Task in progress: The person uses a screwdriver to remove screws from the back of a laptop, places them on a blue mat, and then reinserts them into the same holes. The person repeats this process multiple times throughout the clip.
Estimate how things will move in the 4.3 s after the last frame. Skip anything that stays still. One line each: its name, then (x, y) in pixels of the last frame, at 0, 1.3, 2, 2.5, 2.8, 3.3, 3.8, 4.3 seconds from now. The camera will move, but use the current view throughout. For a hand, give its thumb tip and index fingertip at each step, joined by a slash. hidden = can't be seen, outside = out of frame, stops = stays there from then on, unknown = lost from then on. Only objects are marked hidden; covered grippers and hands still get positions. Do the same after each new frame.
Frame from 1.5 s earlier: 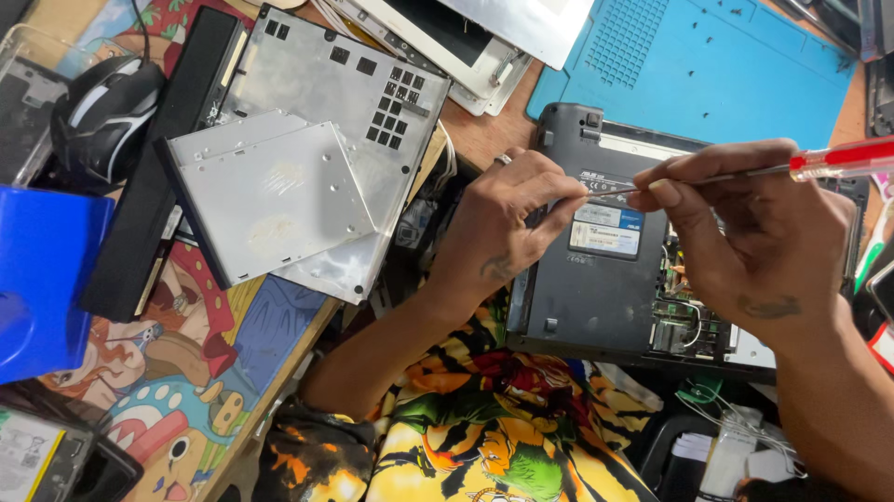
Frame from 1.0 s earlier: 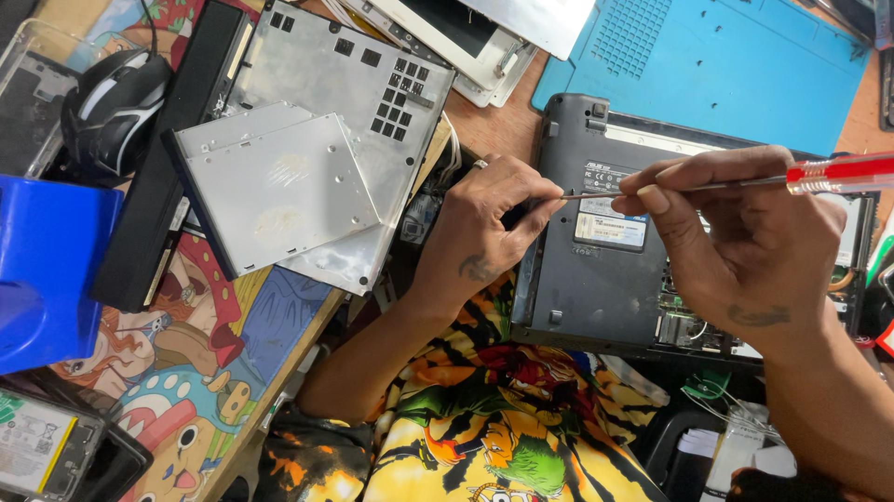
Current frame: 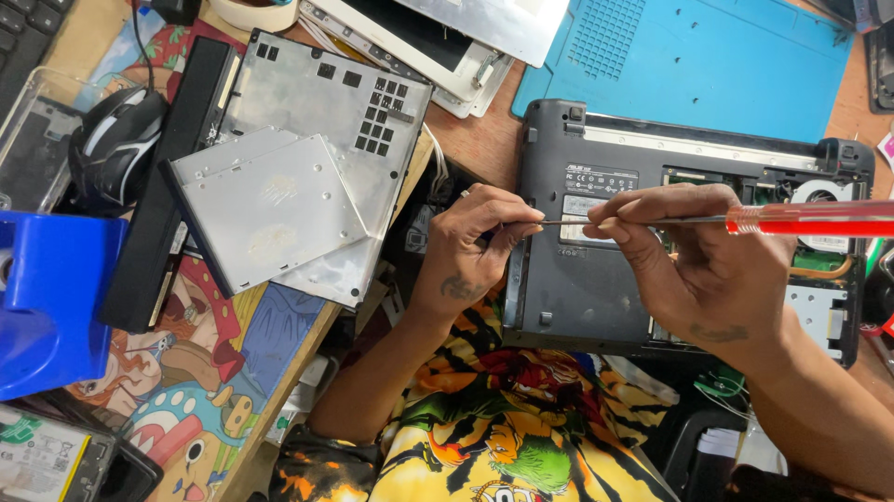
red-handled screwdriver: (733, 220) (738, 237) (737, 249) (720, 263) (676, 245) (602, 201) (601, 201) (602, 225)
left hand: (537, 226)/(538, 213) (531, 235)/(534, 229) (531, 240)/(534, 234) (534, 241)/(535, 236) (538, 246)/(537, 231) (491, 247)/(520, 225) (484, 231)/(507, 216) (493, 211)/(511, 196)
right hand: (623, 233)/(635, 215) (622, 236)/(632, 219) (616, 248)/(638, 231) (600, 250)/(629, 240) (598, 253)/(643, 225) (555, 218)/(562, 214) (560, 219)/(550, 215) (538, 236)/(557, 227)

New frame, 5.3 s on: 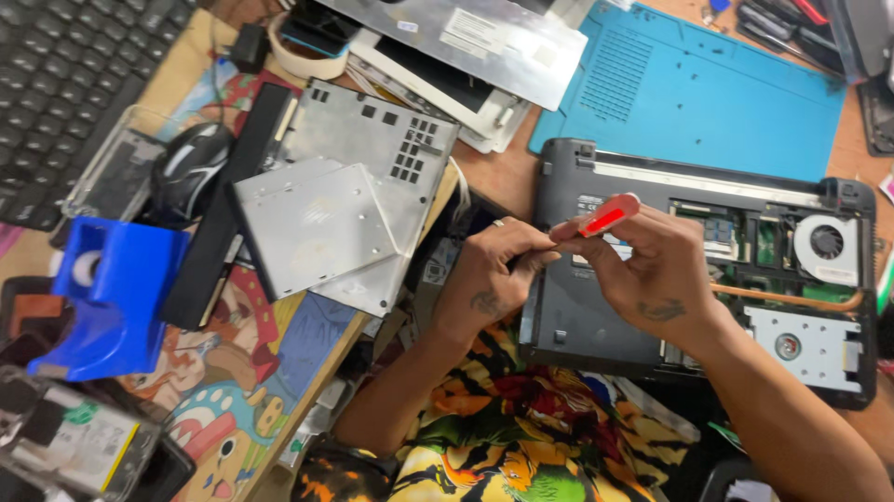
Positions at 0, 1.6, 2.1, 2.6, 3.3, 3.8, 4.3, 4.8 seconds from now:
red-handled screwdriver: (587, 227) (598, 96) (597, 103) (594, 89) (815, 157) (827, 294) (884, 361) (875, 373)
silver optical disc drive: (310, 227) (310, 227) (310, 227) (310, 227) (310, 227) (301, 219) (264, 224) (417, 254)
left hand: (555, 254)/(550, 241) (613, 160)/(626, 157) (612, 165)/(626, 162) (607, 158)/(622, 155) (543, 190)/(562, 177) (279, 261)/(225, 233) (215, 264)/(161, 238) (379, 294)/(354, 247)

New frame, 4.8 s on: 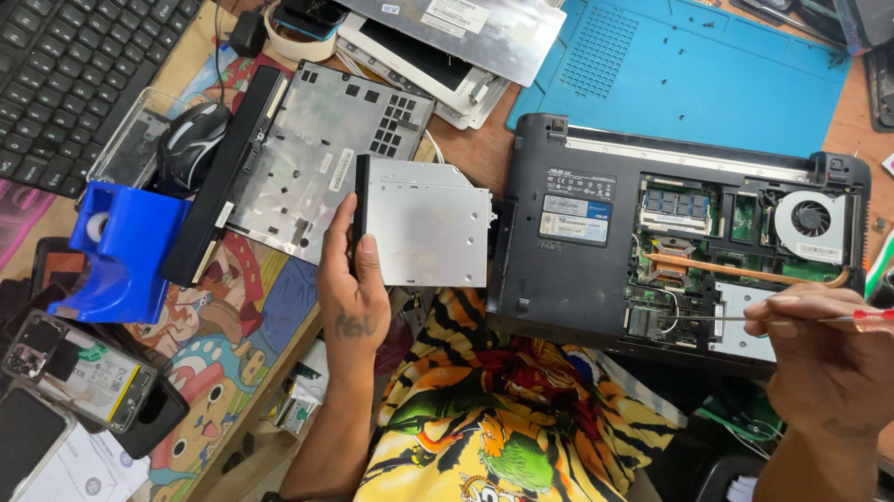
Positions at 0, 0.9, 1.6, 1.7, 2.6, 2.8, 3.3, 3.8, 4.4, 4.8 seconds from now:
red-handled screwdriver: (855, 319) (836, 327) (809, 327) (806, 327) (631, 351) (620, 343) (735, 338) (836, 350) outside outside
silver optical disc drive: (423, 224) (457, 239) (467, 251) (470, 252) hidden hidden hidden hidden hidden hidden
left hand: (370, 233)/(353, 195) (413, 245)/(398, 207) (428, 257)/(412, 220) (431, 261)/(413, 230) (540, 319)/(501, 237) (538, 303)/(505, 221) (507, 237)/(490, 196) (735, 81)/(755, 40) (651, 93)/(661, 89) (677, 71)/(678, 62)
right hand: (776, 311)/(781, 302) (762, 320)/(762, 309) (742, 314)/(745, 307) (736, 318)/(739, 308) (614, 378)/(610, 369) (603, 372)/(599, 362) (693, 366)/(682, 343) (837, 351)/(824, 341) outside (879, 158)/(874, 165)

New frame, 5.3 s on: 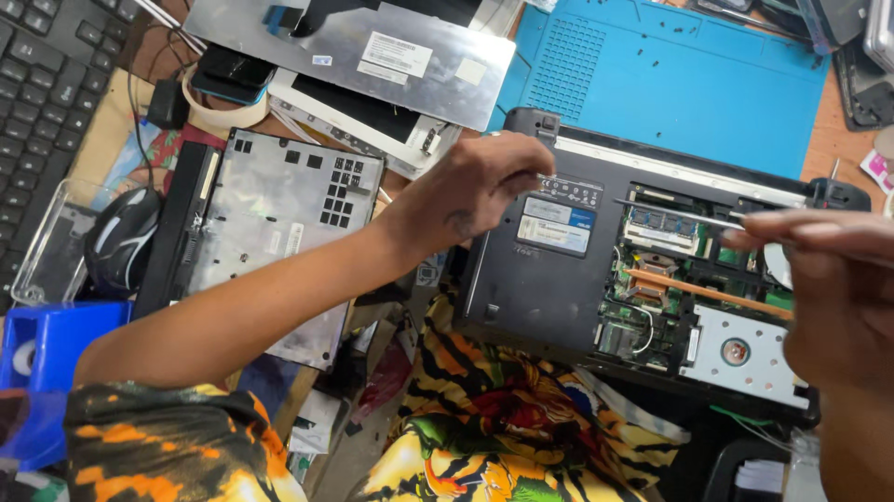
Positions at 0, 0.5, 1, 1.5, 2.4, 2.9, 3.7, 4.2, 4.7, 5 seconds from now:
red-handled screwdriver: (796, 238) (818, 284) (775, 272) (746, 259) (638, 194) (587, 164) (582, 170) (580, 169) (572, 167) (568, 165)
left hand: (539, 180)/(547, 176) (528, 192)/(542, 189) (510, 203)/(527, 203) (505, 205)/(524, 207) (523, 222)/(517, 220) (506, 207)/(516, 211) (550, 212)/(531, 208) (545, 210)/(527, 203) (544, 213)/(520, 203) (535, 208)/(543, 199)
right hand: (818, 255)/(807, 244) (724, 246)/(729, 237) (687, 242)/(691, 235) (658, 234)/(663, 222) (582, 200)/(587, 192) (554, 181)/(561, 174) (531, 201)/(547, 189) (527, 193)/(544, 174) (541, 196)/(534, 176) (542, 195)/(532, 184)

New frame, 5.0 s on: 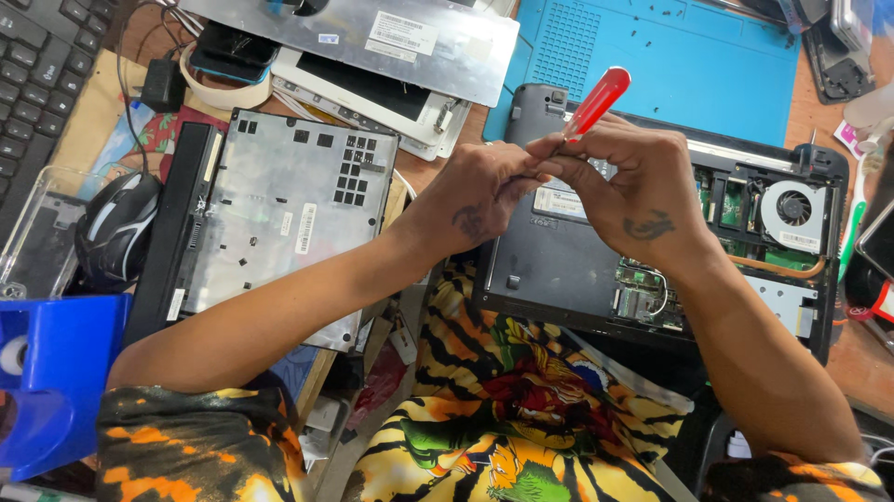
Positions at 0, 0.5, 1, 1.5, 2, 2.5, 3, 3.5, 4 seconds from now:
red-handled screwdriver: (573, 131) (577, 143) (604, 120) (616, 133) (587, 142) (592, 132) (583, 126) (611, 126) (599, 129)
left hand: (539, 179)/(546, 171) (540, 184)/(530, 181) (505, 215)/(476, 221) (510, 218)/(477, 231) (510, 218)/(472, 230) (508, 219)/(474, 228) (507, 218)/(468, 232) (513, 218)/(478, 222) (525, 224)/(479, 219)
right hand: (549, 162)/(539, 152) (532, 170)/(559, 162) (564, 154)/(559, 141) (574, 154)/(562, 118) (544, 169)/(563, 159) (541, 164)/(539, 156) (541, 161)/(531, 141) (566, 167)/(550, 160) (552, 167)/(558, 159)

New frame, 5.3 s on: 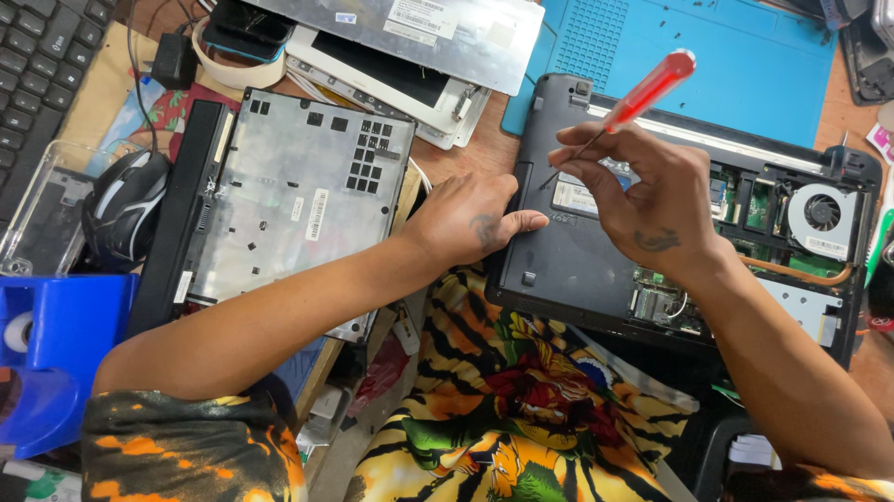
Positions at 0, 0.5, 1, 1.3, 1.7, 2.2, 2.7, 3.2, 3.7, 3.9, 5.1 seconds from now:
red-handled screwdriver: (612, 124) (601, 142) (630, 165) (621, 153) (616, 128) (598, 135) (690, 109) (839, 75) (892, 84) outside outside
left hand: (546, 223)/(495, 216) (546, 224)/(497, 214) (546, 228)/(497, 211) (558, 196)/(568, 181) (547, 184)/(560, 184) (563, 185)/(567, 182) (543, 191)/(535, 180) (526, 205)/(511, 191) (620, 150)/(607, 144) (657, 143)/(648, 119) (680, 180)/(678, 185)
right hand: (574, 160)/(570, 141) (548, 178)/(566, 153) (533, 183)/(605, 187) (536, 170)/(597, 176) (618, 148)/(662, 30) (596, 124)/(632, 68) (697, 113)/(741, 63) (833, 79)/(873, 55) (884, 94)/outside (892, 112)/outside outside

